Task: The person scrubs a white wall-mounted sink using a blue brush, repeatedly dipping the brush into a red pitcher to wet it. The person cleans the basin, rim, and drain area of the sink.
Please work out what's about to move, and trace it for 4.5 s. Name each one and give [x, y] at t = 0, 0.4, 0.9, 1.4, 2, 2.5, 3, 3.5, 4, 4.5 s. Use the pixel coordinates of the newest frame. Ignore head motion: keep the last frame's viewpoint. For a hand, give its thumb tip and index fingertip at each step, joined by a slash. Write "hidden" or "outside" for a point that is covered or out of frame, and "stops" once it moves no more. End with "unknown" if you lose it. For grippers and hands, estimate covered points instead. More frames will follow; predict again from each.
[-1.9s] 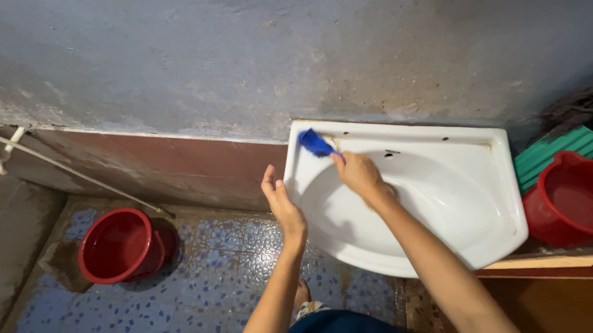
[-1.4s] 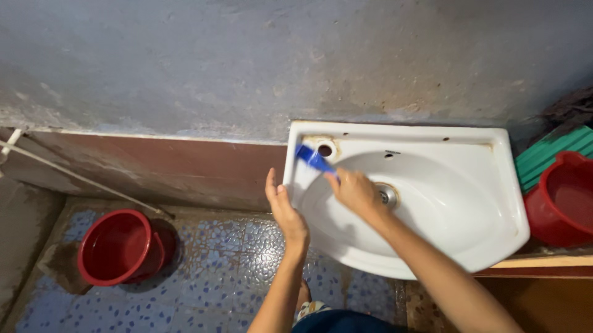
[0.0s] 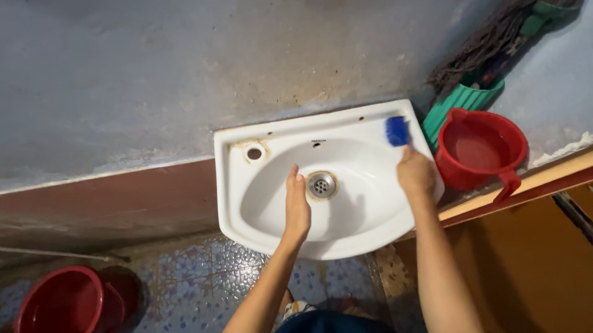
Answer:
blue scrub brush: [400, 139] [399, 147] [396, 148] [390, 134] [305, 155] [259, 177] [267, 163] [246, 181] [248, 177] [252, 175]
left hand: [297, 177]/[296, 165] [301, 177]/[299, 167] [344, 173]/[341, 163] [358, 175]/[354, 166] [296, 179]/[294, 169] [219, 202]/[216, 187] [205, 211]/[203, 193] [206, 206]/[205, 187] [212, 197]/[211, 178] [219, 195]/[218, 176]
right hand: [402, 146]/[401, 156] [400, 155]/[403, 169] [399, 156]/[403, 164] [397, 150]/[401, 162] [312, 168]/[318, 178] [271, 183]/[281, 189] [277, 176]/[287, 183] [260, 193]/[272, 200] [260, 188]/[270, 198] [264, 187]/[274, 195]

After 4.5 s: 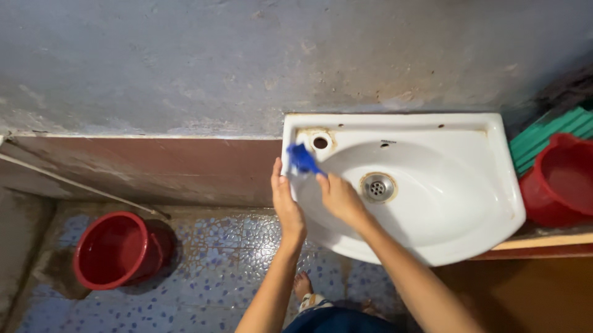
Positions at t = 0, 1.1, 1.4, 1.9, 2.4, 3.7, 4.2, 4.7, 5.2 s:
blue scrub brush: [308, 164] [297, 150] [298, 190] [304, 167] [425, 148] [491, 143] [493, 149] [497, 158] [484, 162]
left hand: [280, 178]/[279, 159] [271, 184]/[269, 166] [264, 186]/[263, 169] [294, 177]/[294, 159] [332, 168]/[331, 152] [414, 176]/[412, 165] [428, 185]/[422, 172] [427, 179]/[423, 168] [419, 176]/[415, 167]
right hand: [318, 178]/[326, 187] [303, 171]/[307, 151] [303, 215]/[305, 182] [320, 192]/[311, 172] [421, 170]/[421, 152] [487, 164]/[491, 148] [487, 168]/[492, 151] [492, 179]/[496, 162] [479, 178]/[485, 158]

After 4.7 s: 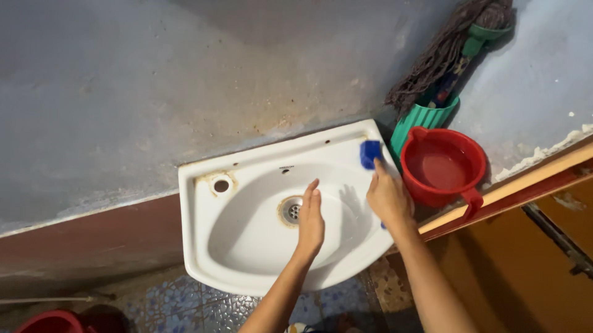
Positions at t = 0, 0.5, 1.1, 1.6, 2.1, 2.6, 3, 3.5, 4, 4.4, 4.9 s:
blue scrub brush: [373, 157] [364, 163] [352, 145] [318, 142] [331, 137] [223, 164] [217, 191] [218, 189] [203, 210] [202, 229] [204, 225]
left hand: [316, 193]/[317, 181] [308, 192]/[311, 181] [313, 191]/[316, 180] [259, 203]/[266, 189] [237, 199]/[237, 183] [219, 206]/[217, 190] [168, 234]/[167, 217] [175, 234]/[177, 215] [170, 237]/[172, 218] [163, 239]/[168, 220] [174, 238]/[179, 218]
right hand: [373, 178]/[375, 160] [363, 179]/[366, 158] [354, 171]/[357, 153] [321, 161]/[326, 142] [343, 155]/[341, 143] [236, 184]/[235, 165] [233, 202]/[226, 187] [233, 205]/[228, 189] [222, 229]/[217, 207] [218, 247]/[216, 228] [219, 246]/[216, 224]

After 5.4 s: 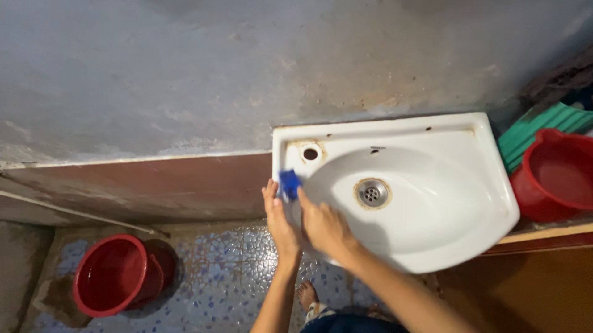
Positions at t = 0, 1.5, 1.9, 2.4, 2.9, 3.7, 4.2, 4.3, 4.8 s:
blue scrub brush: [293, 188] [437, 265] [416, 251] [389, 250] [376, 256] [467, 242] [465, 244] [435, 244] [347, 249]
left hand: [276, 201]/[276, 183] [407, 270]/[404, 244] [378, 277]/[377, 250] [355, 280]/[359, 254] [350, 278]/[354, 252] [342, 280]/[345, 254] [341, 286]/[342, 259] [357, 288]/[356, 263] [361, 287]/[350, 264]
right hand: [307, 213]/[303, 190] [463, 290]/[454, 269] [436, 280]/[432, 269] [412, 279]/[409, 269] [392, 285]/[389, 261] [477, 266]/[479, 249] [467, 270]/[468, 248] [440, 273]/[441, 257] [365, 285]/[354, 263]

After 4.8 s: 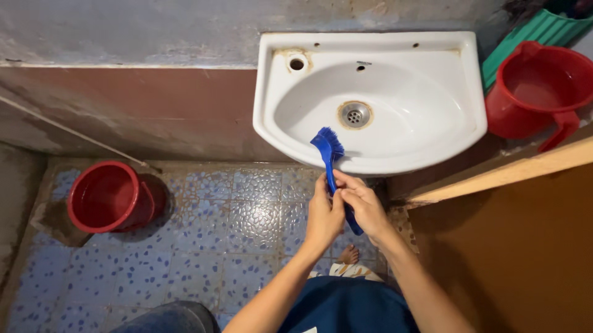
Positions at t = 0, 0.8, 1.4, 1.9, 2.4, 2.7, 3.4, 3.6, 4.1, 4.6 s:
blue scrub brush: [328, 159] [326, 151] [347, 159] [385, 163] [372, 162] [326, 156] [332, 157] [383, 163] [384, 158] [368, 160]
left hand: [337, 191]/[330, 173] [305, 168]/[310, 152] [325, 181]/[331, 166] [364, 188]/[370, 170] [354, 181]/[358, 172] [317, 177]/[322, 160] [318, 185]/[324, 159] [362, 191]/[368, 171] [362, 183]/[370, 164] [350, 183]/[356, 168]
right hand: [342, 192]/[334, 175] [396, 180]/[390, 167] [412, 175]/[405, 164] [420, 175]/[413, 162] [433, 179]/[426, 166] [434, 186]/[429, 170] [396, 185]/[412, 158] [391, 183]/[411, 154] [391, 182]/[411, 155] [396, 184]/[418, 156]

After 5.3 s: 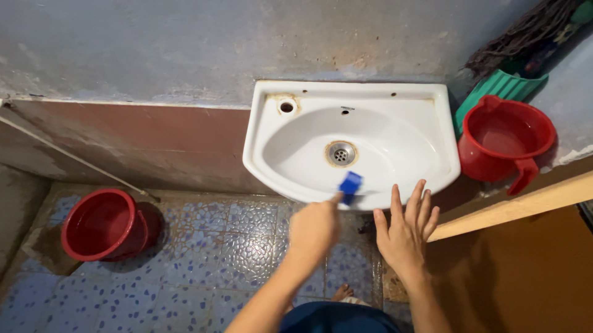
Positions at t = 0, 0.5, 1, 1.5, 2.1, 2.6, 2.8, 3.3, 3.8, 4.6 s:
blue scrub brush: [348, 189] [357, 192] [361, 196] [358, 194] [367, 200] [420, 194] [392, 200] [376, 200] [363, 204] [433, 189]
left hand: [326, 212]/[338, 190] [339, 212]/[346, 199] [341, 222]/[349, 203] [341, 218]/[349, 197] [360, 215]/[347, 199] [345, 212]/[326, 193] [334, 208]/[322, 191] [313, 203]/[318, 187] [310, 202]/[321, 188] [316, 203]/[321, 188]
right hand: [377, 212]/[395, 187] [376, 214]/[395, 188] [377, 218]/[396, 193] [373, 222]/[391, 196] [365, 232]/[357, 231] [422, 225]/[428, 202] [402, 232]/[403, 209] [391, 230]/[393, 208] [386, 235]/[387, 213] [437, 215]/[443, 196]

